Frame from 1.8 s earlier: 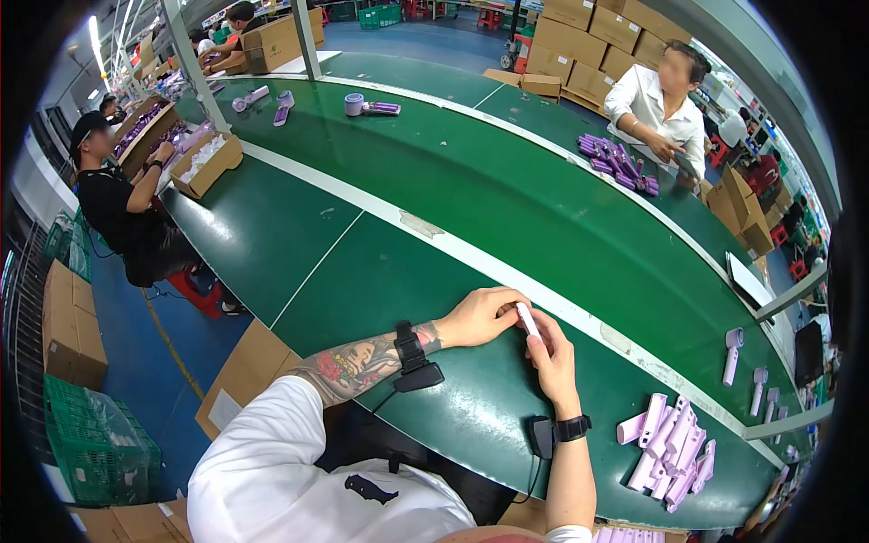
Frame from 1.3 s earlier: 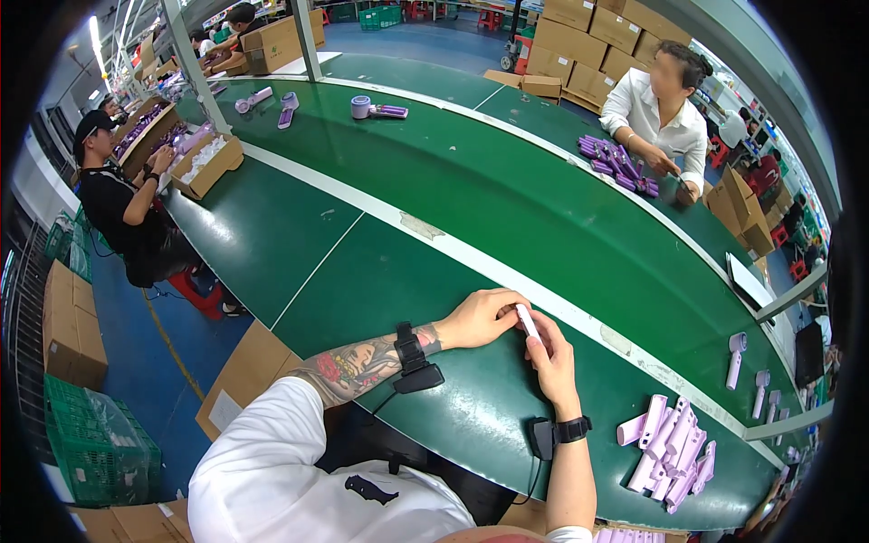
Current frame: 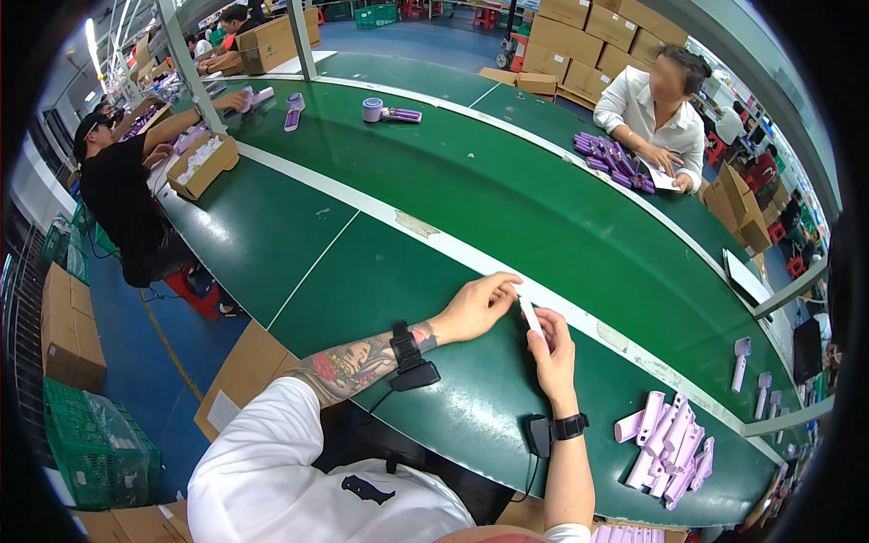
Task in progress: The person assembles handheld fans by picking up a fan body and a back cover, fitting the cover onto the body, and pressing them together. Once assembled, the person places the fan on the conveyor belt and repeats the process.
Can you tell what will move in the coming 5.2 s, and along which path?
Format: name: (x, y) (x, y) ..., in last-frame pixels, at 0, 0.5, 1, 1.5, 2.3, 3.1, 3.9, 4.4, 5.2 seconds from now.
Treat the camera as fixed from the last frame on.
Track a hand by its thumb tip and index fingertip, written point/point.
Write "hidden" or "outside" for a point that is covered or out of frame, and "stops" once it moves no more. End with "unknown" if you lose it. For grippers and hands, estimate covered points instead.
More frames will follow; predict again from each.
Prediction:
light purple fan back cover: (532, 320) (552, 311) (555, 305) (557, 304) (554, 322) (554, 323) (577, 338) (604, 326) (690, 341)
purple handheld fan body: (390, 113) (390, 113) (401, 114) (434, 130) (539, 293) (549, 303) (580, 314) (609, 311) (692, 328)
left hand: (510, 300)/(520, 282) (414, 162)/(405, 152) (386, 114)/(363, 105) (426, 124)/(418, 119) (496, 251)/(525, 263) (528, 306)/(540, 271) (529, 309)/(533, 295) (527, 309)/(532, 308) (514, 275)/(519, 264)
right hand: (529, 335)/(533, 314) (548, 328)/(559, 309) (553, 340)/(564, 320) (552, 334)/(562, 316) (524, 321)/(538, 299) (519, 323)/(537, 298) (543, 325)/(534, 305) (590, 321)/(575, 304) (649, 373)/(663, 362)

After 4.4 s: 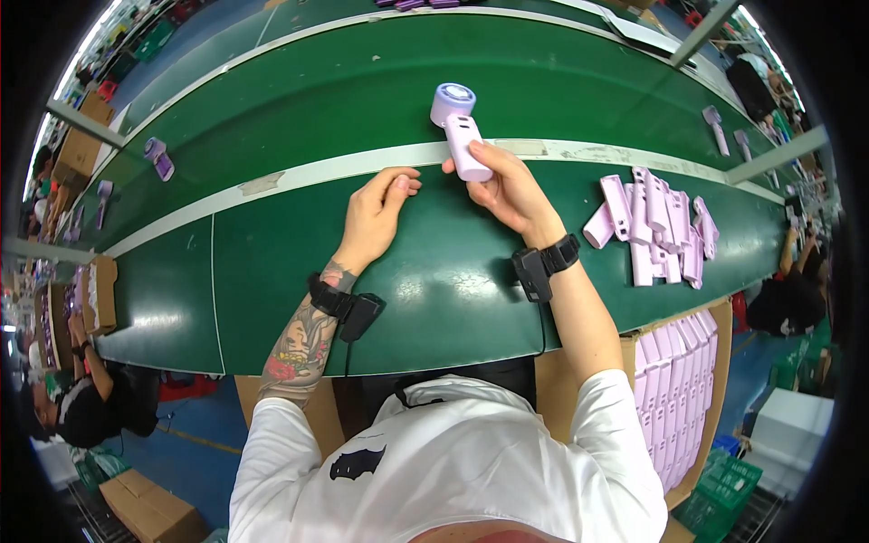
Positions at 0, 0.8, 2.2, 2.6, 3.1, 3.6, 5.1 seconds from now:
light purple fan back cover: (467, 148) (646, 115) stops
purple handheld fan body: (460, 128) (600, 89) stops
light purple fan back cover: hidden (606, 165) (422, 182) (439, 154) (416, 175) (418, 176) (485, 95)
purple handheld fan body: (160, 159) (160, 159) (258, 105) (377, 149) (402, 145) (402, 145) (476, 78)
left hand: (408, 179)/(416, 175) (377, 157)/(377, 144) (250, 116)/(273, 103) (372, 143)/(389, 144) (385, 160)/(398, 139) (408, 162)/(410, 140) (416, 172)/(426, 186)
right hand: (478, 149)/(455, 142) (588, 164)/(597, 146) (425, 192)/(417, 164) (441, 171)/(437, 142) (411, 189)/(415, 151) (418, 192)/(418, 149) (510, 118)/(499, 109)

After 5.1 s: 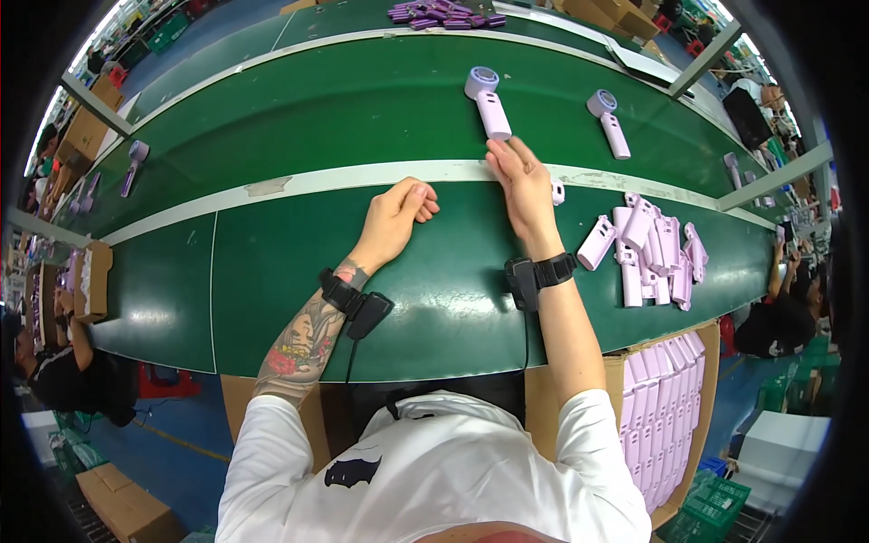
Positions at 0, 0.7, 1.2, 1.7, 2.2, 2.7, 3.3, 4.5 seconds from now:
light purple fan back cover: (494, 117) (626, 143) stops
purple handheld fan body: (487, 100) (619, 127) stops
light purple fan back cover: (558, 193) (463, 176) (461, 196) (460, 192) (457, 194) (456, 201) (438, 190) (450, 194)
purple handheld fan body: (134, 167) (134, 167) (134, 167) (134, 167) (134, 167) (134, 167) (134, 167) (181, 137)
left hand: (423, 185)/(431, 200) (426, 190)/(434, 184) (412, 188)/(411, 178) (405, 193)/(408, 180) (410, 195)/(415, 184) (415, 198)/(420, 187) (399, 176)/(404, 164) (190, 150)/(177, 156)
right hand: (515, 140)/(505, 132) (461, 179)/(455, 160) (447, 209)/(439, 176) (435, 207)/(420, 188) (440, 208)/(424, 193) (440, 214)/(426, 196) (448, 201)/(440, 176) (468, 210)/(464, 187)

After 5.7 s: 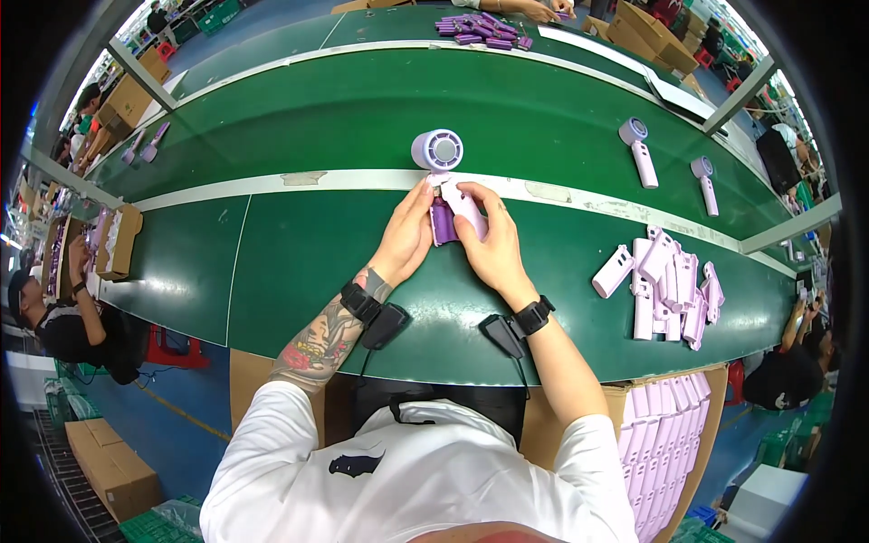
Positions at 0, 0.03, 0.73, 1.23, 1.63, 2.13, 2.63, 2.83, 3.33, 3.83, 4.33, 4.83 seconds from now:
light purple fan back cover: (464, 210) (464, 211) (428, 204) (456, 200) (468, 200) (492, 187) (623, 138) stops
purple handheld fan body: (440, 183) (440, 184) (422, 178) (446, 179) (449, 181) (488, 168) (617, 120) stops
light purple fan back cover: (612, 271) (612, 271) (612, 271) (612, 271) (612, 271) (612, 271) (612, 271) (607, 269) (501, 233) (462, 225) stops
left hand: (427, 182)/(444, 175) (427, 184)/(444, 175) (446, 197)/(452, 180) (455, 208)/(451, 187) (468, 221)/(456, 191) (452, 206)/(461, 208) (463, 226)/(466, 225) (467, 227)/(470, 227) (460, 224)/(468, 199) (448, 219)/(442, 184) (448, 217)/(440, 198) (448, 213)/(443, 201)
right hand: (466, 214)/(470, 184) (463, 215)/(467, 184) (450, 229)/(454, 190) (451, 226)/(457, 179) (460, 223)/(456, 182) (510, 187)/(483, 188) (589, 205)/(596, 190) (598, 266)/(615, 246) (514, 242)/(504, 194) (468, 243)/(455, 200) (460, 246)/(456, 198) (456, 244)/(458, 202)

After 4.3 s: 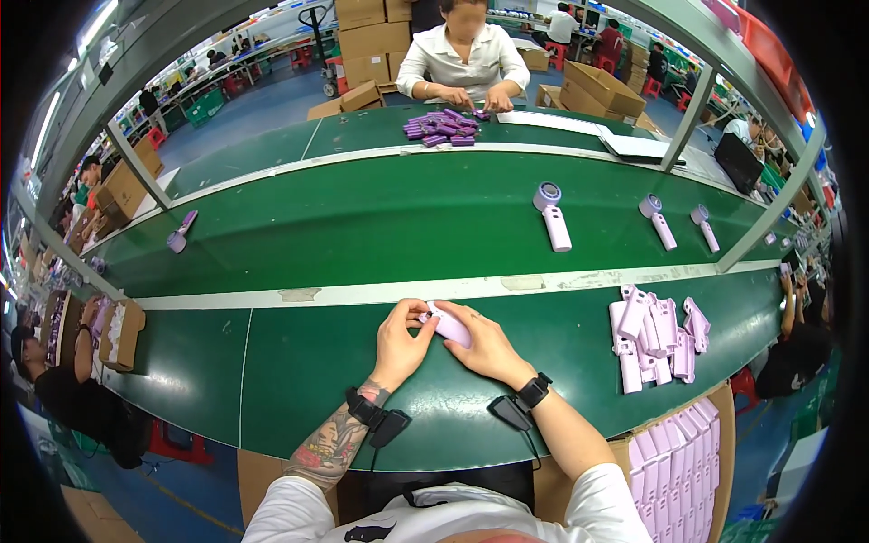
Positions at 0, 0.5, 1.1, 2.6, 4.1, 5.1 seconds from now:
light purple fan back cover: (447, 324) (444, 331) (436, 337) (430, 338) (427, 306) (442, 300)
purple handheld fan body: (182, 232) (182, 232) (182, 232) (182, 232) (182, 232) (300, 229)
right hand: (448, 344)/(439, 303) (444, 343)/(440, 306) (444, 346)/(439, 308) (447, 340)/(438, 305) (471, 322)/(468, 282) (468, 313)/(466, 287)

